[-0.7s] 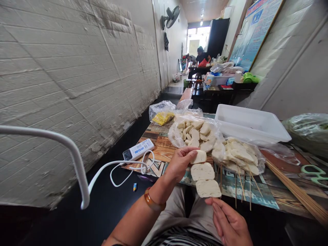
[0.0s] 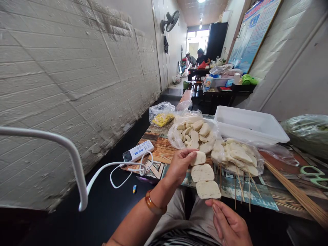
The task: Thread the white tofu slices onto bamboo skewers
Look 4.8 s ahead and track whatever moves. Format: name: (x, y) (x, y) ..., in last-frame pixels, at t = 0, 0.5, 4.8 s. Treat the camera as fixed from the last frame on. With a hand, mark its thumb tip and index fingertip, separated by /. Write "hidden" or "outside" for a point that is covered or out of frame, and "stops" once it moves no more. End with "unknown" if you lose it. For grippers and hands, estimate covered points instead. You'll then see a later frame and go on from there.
small white tofu slice: (198, 158) (200, 159) (198, 170)
left hand: (200, 153)/(200, 152) (201, 154)/(201, 153) (202, 168)/(206, 170)

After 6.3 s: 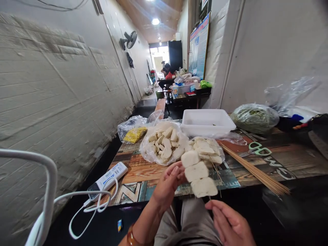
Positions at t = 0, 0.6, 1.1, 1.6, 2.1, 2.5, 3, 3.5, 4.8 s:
bamboo skewer with tofu slices: (200, 178) (214, 152) (196, 155) (189, 153) (190, 153) (192, 152) hidden hidden hidden
small white tofu slice: (190, 159) (206, 139) (190, 145) (187, 142) (188, 145) (191, 143) hidden hidden hidden
left hand: (180, 167)/(186, 163) (190, 153)/(190, 156) (185, 148)/(187, 138) (186, 144)/(186, 137) (186, 149)/(187, 142) (184, 150)/(185, 144) (219, 161)/(223, 159) (216, 167)/(216, 162) (173, 161)/(178, 161)
right hand: (214, 206)/(206, 208) (224, 173)/(219, 175) (203, 169)/(203, 174) (186, 162)/(187, 164) (188, 160)/(185, 162) (223, 197)/(217, 200) (221, 148)/(223, 144) (226, 151)/(224, 149) (242, 166)/(242, 161)

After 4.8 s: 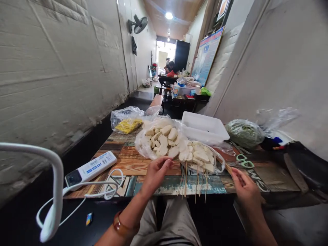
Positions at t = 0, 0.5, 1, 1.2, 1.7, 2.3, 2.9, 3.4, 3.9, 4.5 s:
bundle of bamboo skewers: (233, 174) (245, 171) (261, 166) (237, 168) (216, 162) (207, 166) (211, 166) (210, 169) (207, 168) (206, 167)
left hand: (172, 160)/(174, 160) (169, 172)/(172, 176) (168, 173)/(171, 176) (169, 172)/(173, 175) (181, 192)/(181, 193) (186, 200)/(185, 204) (182, 196)/(183, 206) (183, 191)/(183, 203) (179, 191)/(176, 204) (173, 189)/(173, 197)

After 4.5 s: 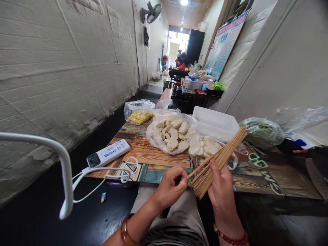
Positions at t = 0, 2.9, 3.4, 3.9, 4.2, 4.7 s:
bundle of bamboo skewers: (219, 162) (242, 180) stops
single bamboo skewer: (201, 167) (178, 173) (190, 177) (191, 177) (192, 178) (184, 178)
long white tofu slice: hidden hidden hidden hidden (170, 147) (176, 154)
left hand: (185, 179)/(184, 186) (178, 170)/(174, 178) (175, 142)/(173, 142) (172, 147)/(175, 137) (174, 148)/(167, 145) (174, 151)/(174, 148)
right hand: (212, 160)/(211, 160) (202, 195)/(196, 187) (189, 186)/(182, 182) (190, 186)/(184, 183) (190, 187)/(184, 180) (185, 188)/(181, 177)

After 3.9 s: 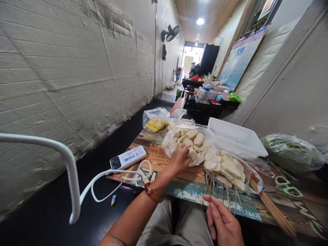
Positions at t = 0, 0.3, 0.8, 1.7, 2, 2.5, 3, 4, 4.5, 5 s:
single bamboo skewer: (211, 193) (211, 195) (203, 193) (203, 192) (203, 192) (203, 192) (205, 194) (209, 204) stops
long white tofu slice: hidden (190, 158) (196, 166) (195, 167) (195, 167) (197, 170) (201, 178) (206, 192) (207, 195) (206, 195)
left hand: (189, 157)/(192, 148) (193, 160)/(186, 156) (194, 163)/(194, 160) (196, 165)/(192, 162) (197, 167)/(191, 162) (198, 171)/(193, 166) (197, 173)/(196, 163) (208, 190)/(207, 183) (210, 193)/(209, 188) (209, 192)/(207, 187)
right hand: (210, 203)/(202, 198) (210, 204)/(202, 195) (205, 205)/(198, 191) (206, 208)/(200, 192) (206, 207)/(199, 192) (205, 205)/(199, 190) (208, 210)/(201, 200) (210, 217)/(205, 209) (211, 218)/(205, 211) (208, 212)/(202, 210)

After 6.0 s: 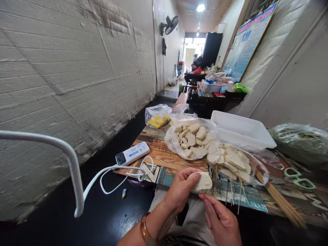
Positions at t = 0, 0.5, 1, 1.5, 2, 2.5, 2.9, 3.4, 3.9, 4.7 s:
long white tofu slice: (200, 181) (207, 183) (208, 183) (208, 182) (207, 182) (207, 182) (205, 182) (203, 183) (201, 186) (200, 185)
oval white tofu slice: hidden hidden hidden (183, 146) (189, 149) (183, 143) (184, 147) (188, 159) (193, 160) (193, 161)
left hand: (203, 174)/(207, 178) (193, 149)/(195, 149) (188, 158)/(190, 155) (182, 149)/(183, 141) (189, 146)/(191, 143) (182, 146)/(184, 147) (185, 144)/(185, 145) (193, 162)/(192, 155) (194, 158)/(196, 156) (196, 160)/(197, 155)
right hand: (204, 200)/(198, 196) (209, 201)/(202, 194) (212, 199)/(204, 194) (210, 198)/(204, 193) (209, 198)/(203, 193) (208, 198)/(203, 193) (207, 198)/(203, 193) (206, 199)/(201, 196) (204, 203)/(199, 202) (203, 200)/(198, 200)

